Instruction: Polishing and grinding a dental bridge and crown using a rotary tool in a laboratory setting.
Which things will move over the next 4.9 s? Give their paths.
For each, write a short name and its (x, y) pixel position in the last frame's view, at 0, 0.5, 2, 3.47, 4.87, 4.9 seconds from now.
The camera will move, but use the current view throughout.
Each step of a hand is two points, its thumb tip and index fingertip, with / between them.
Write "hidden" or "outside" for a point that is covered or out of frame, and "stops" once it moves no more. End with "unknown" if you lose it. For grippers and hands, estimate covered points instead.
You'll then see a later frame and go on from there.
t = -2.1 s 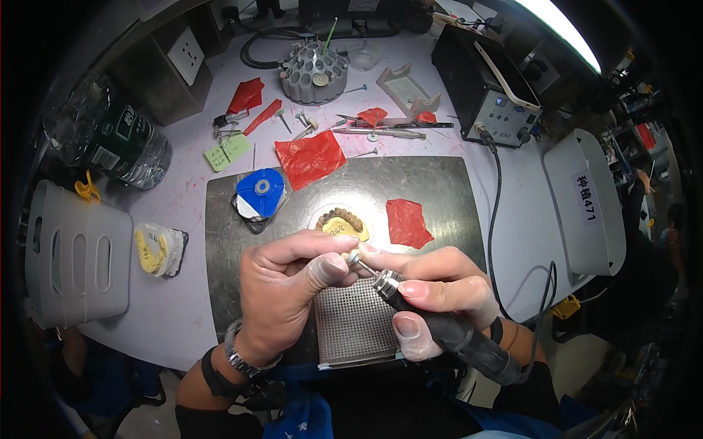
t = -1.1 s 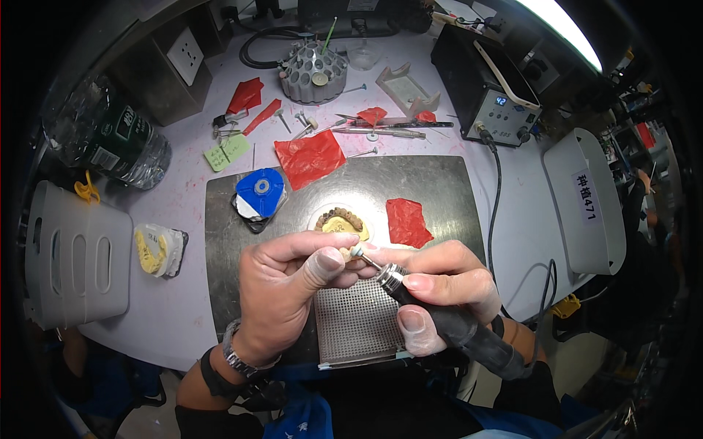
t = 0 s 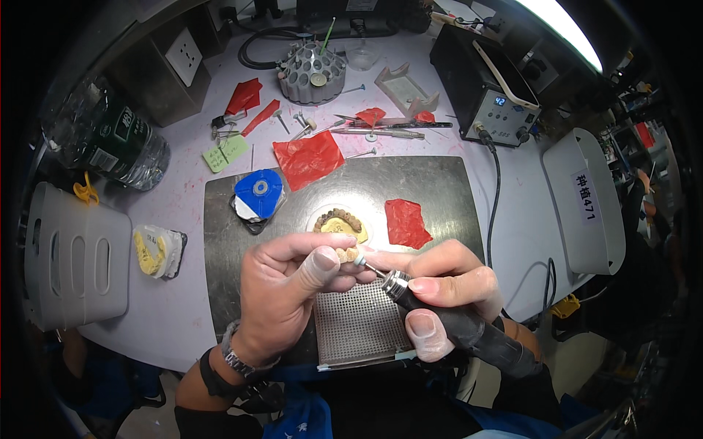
black rotary handpiece: (460, 325) (435, 338) (459, 315) (467, 314) (486, 235) (485, 236)
small tooth-colored dental bridge: (347, 255) (344, 253) (344, 252) (349, 255) (325, 213) (324, 212)
left hand: (325, 252)/(350, 241) (322, 245)/(343, 231) (329, 253)/(339, 238) (330, 261)/(339, 242) (314, 215)/(317, 199) (315, 214)/(318, 198)
right hand: (399, 316)/(426, 286) (372, 327)/(398, 304) (406, 300)/(417, 275) (420, 310)/(429, 275) (464, 216)/(444, 200) (463, 212)/(442, 196)

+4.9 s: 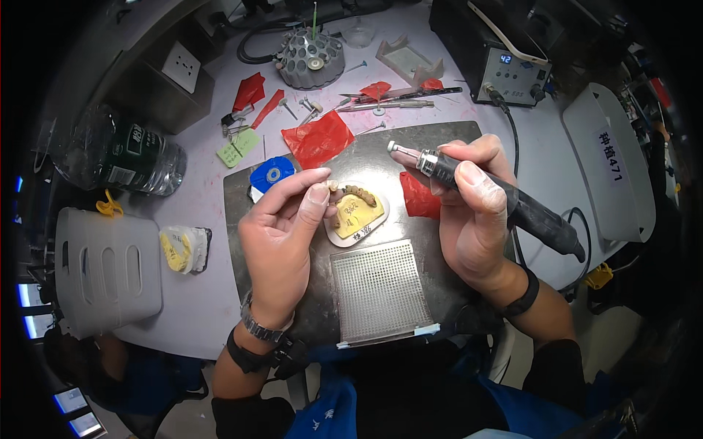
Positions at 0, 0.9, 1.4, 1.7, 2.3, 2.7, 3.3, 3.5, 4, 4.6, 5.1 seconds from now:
black rotary handpiece: (498, 196) (502, 199) (501, 198) (503, 205) (447, 242) (421, 278) (411, 291) (413, 289) (408, 286) (415, 283) (411, 273)
small tooth-colored dental bridge: (333, 188) hidden hidden hidden (304, 173) (308, 178) (315, 187) (318, 191) hidden hidden hidden
left hand: (323, 190)/(326, 175) (337, 204)/(330, 178) (335, 199)/(331, 175) (336, 194)/(333, 171) (316, 195)/(307, 179) (312, 190)/(314, 172) (287, 190)/(314, 182) (297, 197)/(321, 187) unknown
right hand: (470, 173)/(448, 159) (453, 165)/(431, 149) (453, 168)/(431, 148) (443, 172)/(429, 152) (397, 230)/(391, 188) (373, 244)/(388, 217) (358, 253)/(374, 227) (359, 260)/(376, 229) (356, 256)/(370, 224) (358, 257)/(373, 224) (350, 255)/(363, 213)

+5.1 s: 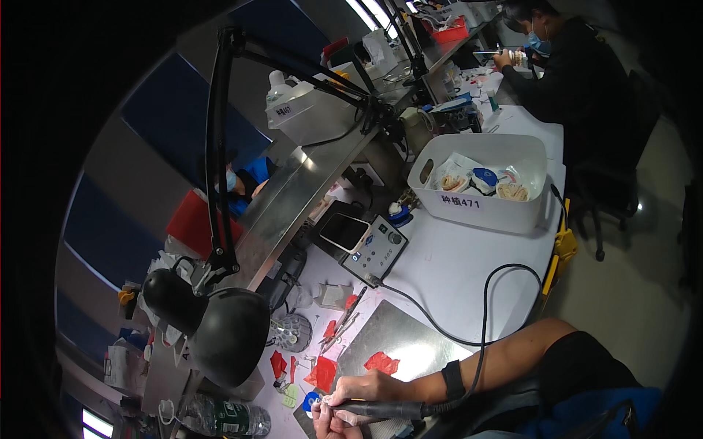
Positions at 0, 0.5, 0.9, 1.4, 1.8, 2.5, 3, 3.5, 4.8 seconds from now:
black rotary handpiece: (382, 409) (385, 404) (380, 401) (370, 408) stops
right hand: (343, 418)/(334, 401) (346, 411)/(339, 395) (352, 407)/(343, 393) (354, 414)/(342, 402) (353, 415)/(343, 403) (356, 417)/(347, 403) stops

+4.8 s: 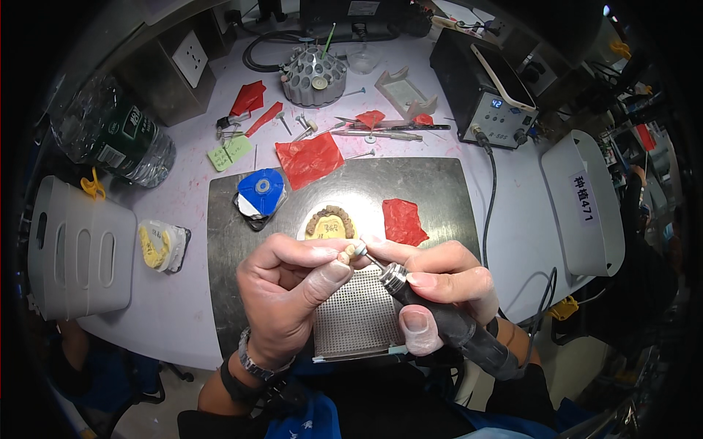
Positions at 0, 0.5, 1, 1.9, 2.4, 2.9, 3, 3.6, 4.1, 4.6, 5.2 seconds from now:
black rotary handpiece: (450, 323) (445, 326) (448, 324) (451, 323) (457, 292) (460, 296) (461, 294) (463, 268) (462, 257) (472, 270) (451, 310)
small tooth-colored dental bridge: (347, 255) (345, 257) (343, 250) (345, 250) (338, 249) (341, 253) (343, 253) (342, 255) (342, 255) (344, 243) (344, 241)
left hand: (335, 266)/(319, 256) (333, 268)/(325, 254) (326, 261)/(325, 247) (325, 261)/(326, 249) (317, 253)/(326, 246) (316, 259)/(327, 250) (317, 259)/(328, 249) (317, 257)/(328, 248) (319, 259)/(327, 252) (318, 247)/(334, 235) (332, 251)/(342, 228)
right hand: (386, 309)/(417, 287) (379, 311)/(408, 288) (384, 311)/(409, 286) (386, 309)/(410, 283) (401, 291)/(412, 261) (402, 296)/(410, 266) (406, 295)/(413, 265) (422, 265)/(418, 247) (427, 254)/(410, 240) (433, 268)/(431, 239) (395, 304)/(423, 265)

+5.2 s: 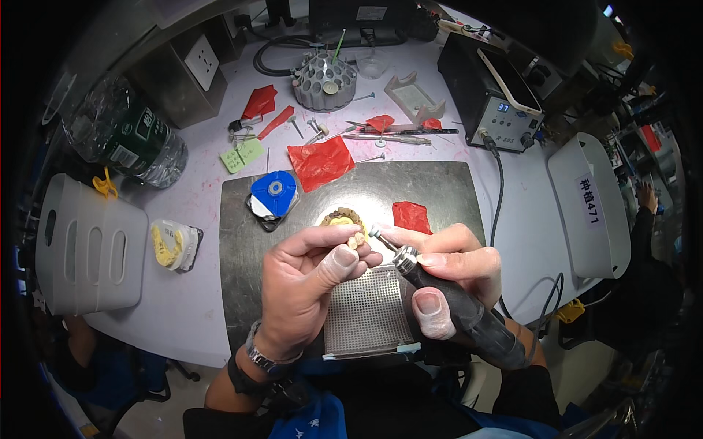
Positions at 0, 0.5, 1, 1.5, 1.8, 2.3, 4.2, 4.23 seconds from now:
small tooth-colored dental bridge: (356, 240) (353, 245) (353, 246) (352, 249) (352, 248) (354, 249) (360, 260) (361, 256)
left hand: (344, 250)/(353, 228) (340, 254)/(350, 235) (336, 255)/(347, 237) (338, 257)/(350, 238) (336, 257)/(349, 237) (337, 257)/(352, 238) (354, 274)/(357, 247) (355, 273)/(358, 247)
right hand: (404, 301)/(431, 263) (393, 296)/(415, 270) (397, 294)/(414, 270) (402, 297)/(420, 266) (404, 294)/(420, 265) (412, 298)/(426, 267) (398, 305)/(418, 282) (399, 305)/(417, 281)

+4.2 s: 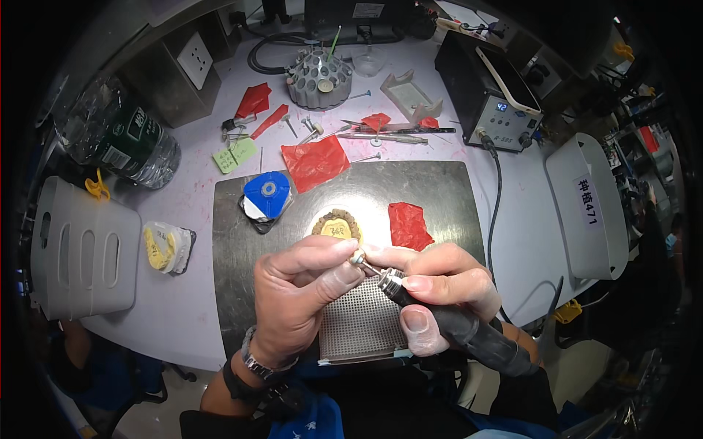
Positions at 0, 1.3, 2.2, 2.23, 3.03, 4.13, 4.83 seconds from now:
black rotary handpiece: (454, 323) (462, 313) (468, 286) (469, 286) (461, 287) hidden (480, 236)
left hand: (349, 275)/(352, 248) (334, 261)/(352, 237) (321, 250)/(337, 248) (321, 250)/(337, 248) (320, 250)/(334, 247) (497, 180)/(501, 177) (322, 202)/(313, 194)
right hand: (395, 308)/(414, 285) (410, 296)/(424, 273) (416, 285)/(427, 253) (415, 285)/(426, 253) (410, 288)/(420, 259) unknown

